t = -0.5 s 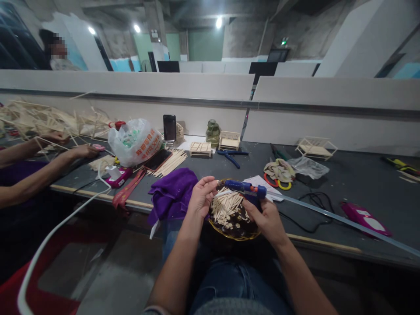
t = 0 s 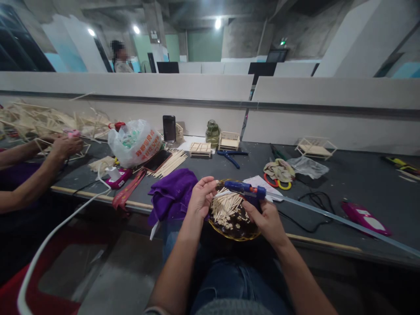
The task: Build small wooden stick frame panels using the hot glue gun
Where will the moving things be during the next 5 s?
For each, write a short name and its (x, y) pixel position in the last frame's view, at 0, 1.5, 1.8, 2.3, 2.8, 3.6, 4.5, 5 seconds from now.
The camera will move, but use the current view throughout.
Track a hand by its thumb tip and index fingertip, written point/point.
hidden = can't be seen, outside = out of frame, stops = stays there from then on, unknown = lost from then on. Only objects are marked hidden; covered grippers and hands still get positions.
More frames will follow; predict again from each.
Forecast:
blue hot glue gun: (249, 190) (249, 191) (249, 191) (279, 183) (276, 187) (273, 191) stops
right hand: (244, 202)/(242, 198) (244, 202)/(242, 197) (243, 201)/(242, 196) (270, 193)/(271, 195) (270, 190)/(274, 195) (250, 206)/(249, 210) (244, 200)/(243, 203) (229, 186)/(230, 186)

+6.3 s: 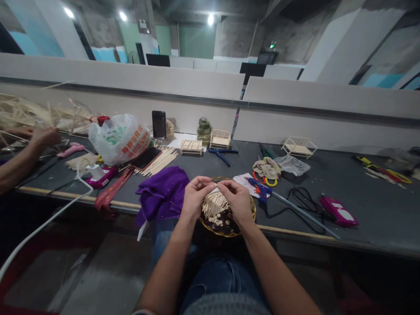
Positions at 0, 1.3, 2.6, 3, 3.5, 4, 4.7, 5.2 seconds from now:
right hand: (219, 185)/(218, 186) (220, 185)/(219, 185) (221, 187)/(219, 187) (217, 186)/(217, 187) (218, 187)/(218, 189) (242, 206)/(240, 209) (237, 213)/(235, 215) (235, 202)/(234, 205)

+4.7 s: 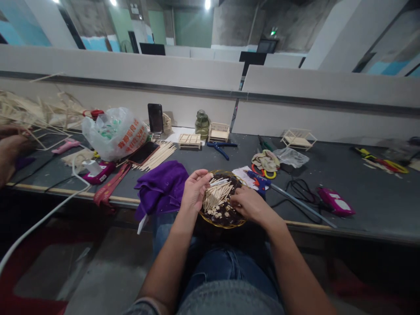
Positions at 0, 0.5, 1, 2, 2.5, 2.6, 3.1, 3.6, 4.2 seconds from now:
right hand: (236, 205)/(234, 207) (234, 195)/(233, 198) (231, 185)/(233, 185) (228, 203)/(230, 205) (229, 202)/(231, 205) (230, 201)/(232, 205) (245, 199)/(244, 202) (247, 197)/(246, 200) (238, 193)/(238, 197)

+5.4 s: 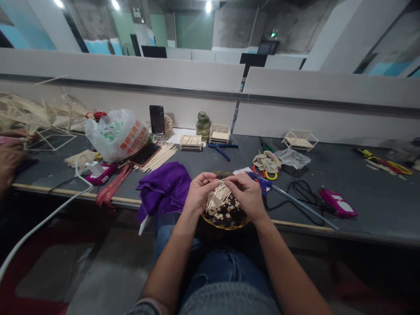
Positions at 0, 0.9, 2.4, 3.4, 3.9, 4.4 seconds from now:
small wooden stick piece: (221, 179) (222, 181) (215, 178) (214, 176) (213, 176) (208, 174)
left hand: (221, 182)/(215, 178) (223, 184)/(216, 179) (217, 179)/(211, 176) (214, 178)/(208, 174) (213, 179)/(208, 174) (207, 175)/(203, 172)
right hand: (226, 182)/(224, 182) (224, 183)/(224, 186) (238, 188)/(236, 189) (224, 175)/(224, 179) (222, 176)/(222, 181) (266, 165)/(264, 171)

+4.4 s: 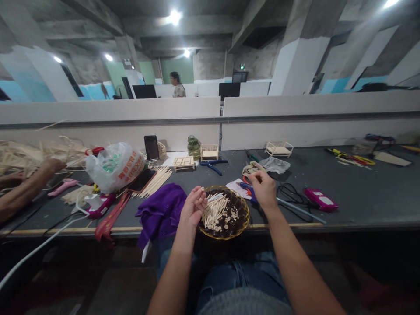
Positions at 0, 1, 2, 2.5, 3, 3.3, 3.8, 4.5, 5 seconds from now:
small wooden stick piece: (203, 190) (179, 164) (178, 168) (196, 166) (207, 162) (205, 157) (198, 156) (189, 158) (193, 160)
left hand: (202, 191)/(198, 188) (179, 164)/(178, 164) (177, 167)/(177, 169) (196, 166)/(194, 166) (206, 162)/(204, 162) (205, 156)/(203, 157) (199, 156)/(196, 156) (187, 158)/(186, 157) (193, 160)/(191, 159)
right hand: (250, 174)/(250, 179) (142, 134)/(151, 141) (136, 138)/(135, 141) (203, 161)/(203, 161) (211, 165)/(212, 161) (201, 164)/(201, 165) (217, 150)/(217, 152) (256, 143)/(259, 153) (315, 170)/(325, 171)

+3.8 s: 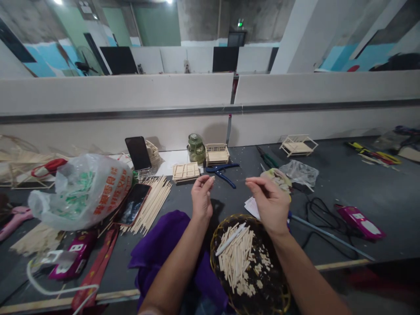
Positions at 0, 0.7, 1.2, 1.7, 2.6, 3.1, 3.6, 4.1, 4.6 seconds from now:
blue hot glue gun: (288, 217) (288, 217) (288, 217) (288, 217) (270, 204) (268, 206) (262, 175) (251, 181) (242, 188)
small wooden stick piece: (212, 178) (196, 177) (202, 179) (213, 184) (219, 186) (210, 182) (207, 180) (212, 182) (213, 183)
left hand: (213, 179)/(208, 177) (194, 176)/(192, 175) (202, 178)/(199, 177) (212, 183)/(208, 179) (219, 187)/(216, 183) (210, 184)/(207, 179) (207, 181)/(203, 178) (212, 184)/(208, 181) (213, 184)/(209, 180)
right hand: (252, 183)/(248, 183) (317, 174)/(318, 189) (415, 225)/outside (327, 212)/(329, 213) (269, 209)/(274, 210) (259, 223)/(265, 218) (253, 183)/(255, 185) (239, 189)/(237, 188) (236, 196)/(237, 198)

